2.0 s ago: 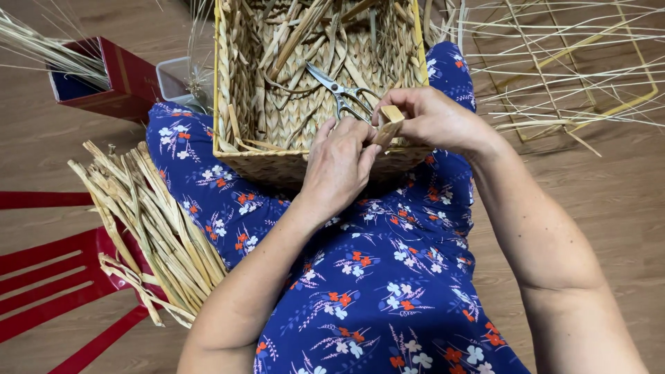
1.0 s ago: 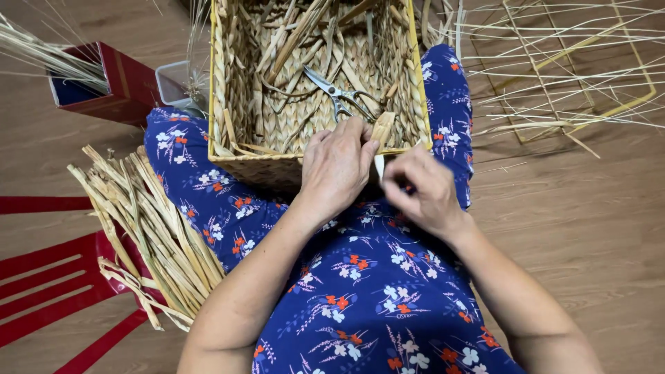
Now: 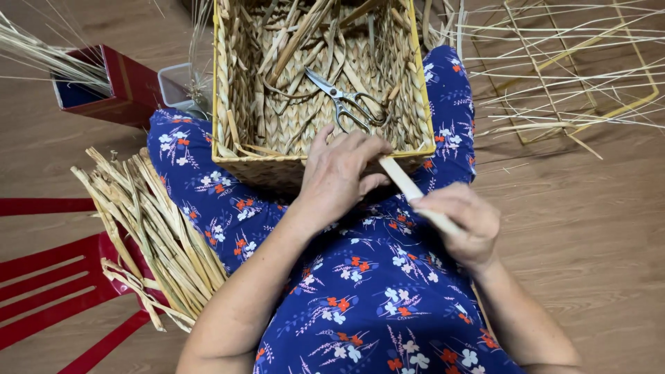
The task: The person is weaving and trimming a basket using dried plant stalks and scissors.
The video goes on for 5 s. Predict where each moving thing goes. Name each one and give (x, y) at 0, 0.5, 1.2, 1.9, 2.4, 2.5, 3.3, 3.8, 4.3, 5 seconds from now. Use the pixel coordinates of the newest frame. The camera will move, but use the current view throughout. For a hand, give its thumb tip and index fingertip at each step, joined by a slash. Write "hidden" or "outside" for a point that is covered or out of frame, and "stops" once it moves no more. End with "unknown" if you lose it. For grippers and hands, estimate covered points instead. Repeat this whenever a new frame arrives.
flat dried stalk strip: (416, 195) (401, 89) (398, 117) (396, 119) (397, 140) (396, 135) (411, 180) (434, 182) (409, 197) (398, 127)
left hand: (385, 175)/(385, 149) (387, 139)/(385, 145) (391, 162)/(386, 146) (387, 161)/(376, 139) (379, 162)/(378, 143) (382, 156)/(382, 145) (385, 138)/(376, 150) (383, 146)/(374, 145) (372, 158)/(388, 149) (391, 155)/(380, 149)
right hand: (426, 204)/(422, 197) (421, 76)/(447, 26) (409, 106)/(400, 105) (401, 114)/(395, 116) (402, 135)/(396, 134) (407, 143)/(400, 136) (430, 195)/(428, 192) (424, 186)/(420, 177) (397, 192)/(395, 178) (410, 118)/(403, 105)

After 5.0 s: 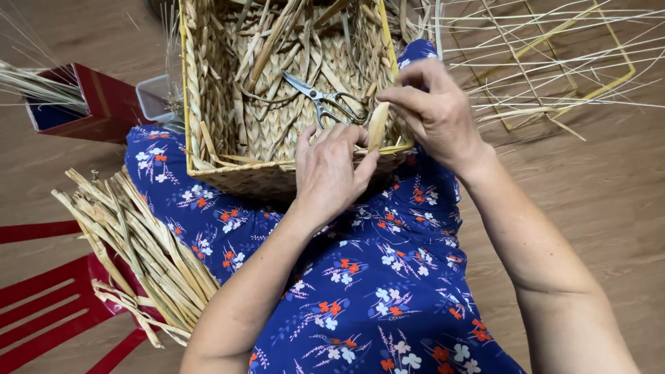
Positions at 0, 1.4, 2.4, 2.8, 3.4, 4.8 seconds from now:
flat dried stalk strip: (379, 119) (375, 127) (374, 132) (371, 132) (371, 135) (404, 171)
left hand: (374, 149)/(363, 143) (375, 152)/(364, 141) (376, 149)/(362, 142) (374, 147)/(362, 141) (370, 141)/(361, 144) (368, 157)/(383, 146)
right hand: (391, 110)/(381, 96) (383, 121)/(375, 113) (374, 135)/(373, 128) (383, 141)/(377, 133) (381, 159)/(383, 147) (413, 171)/(404, 168)

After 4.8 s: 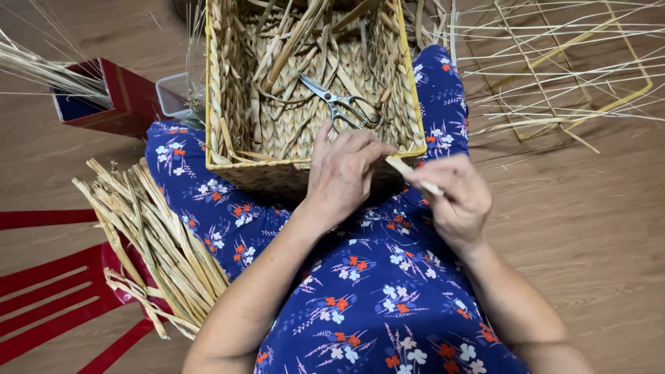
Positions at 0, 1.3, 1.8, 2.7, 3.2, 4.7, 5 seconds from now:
flat dried stalk strip: (412, 175) (384, 137) (383, 138) (383, 147) (383, 144) (383, 147) (381, 150)
rectangular woven basket: (310, 90) (302, 93) (300, 93) (301, 93) (297, 94) stops
left hand: (376, 160)/(391, 149) (384, 152)/(380, 141) (385, 165)/(375, 149) (381, 157)/(379, 148) (379, 142)/(372, 149) (380, 148)/(371, 154) (378, 149)/(368, 153)
right hand: (420, 174)/(411, 171) (392, 131)/(388, 119) (392, 126)/(388, 112) (396, 140)/(392, 134) (396, 165)/(396, 149) (393, 169)/(393, 157) (392, 172)/(394, 164)

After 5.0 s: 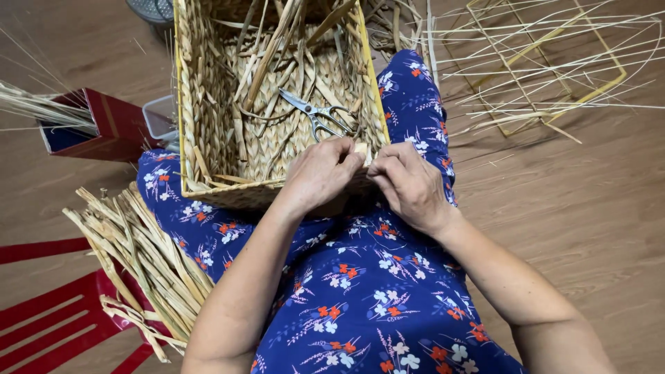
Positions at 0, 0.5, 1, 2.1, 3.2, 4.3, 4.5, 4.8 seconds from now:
flat dried stalk strip: (364, 155) (374, 166) (397, 179) (371, 147) (376, 157) stops
left hand: (360, 154)/(352, 159) (363, 156)/(351, 157) (367, 167)/(368, 152) (373, 160)/(370, 158) (381, 177)/(370, 158) (377, 166)/(370, 162) (374, 155)/(367, 159) (371, 154)/(365, 160)
right hand: (375, 175)/(376, 167) (395, 181)/(382, 167) (392, 184)/(389, 174) (380, 146)/(367, 129) (383, 150)/(380, 141) (394, 161)/(394, 151) (399, 171)/(393, 153) (392, 175)/(392, 160)

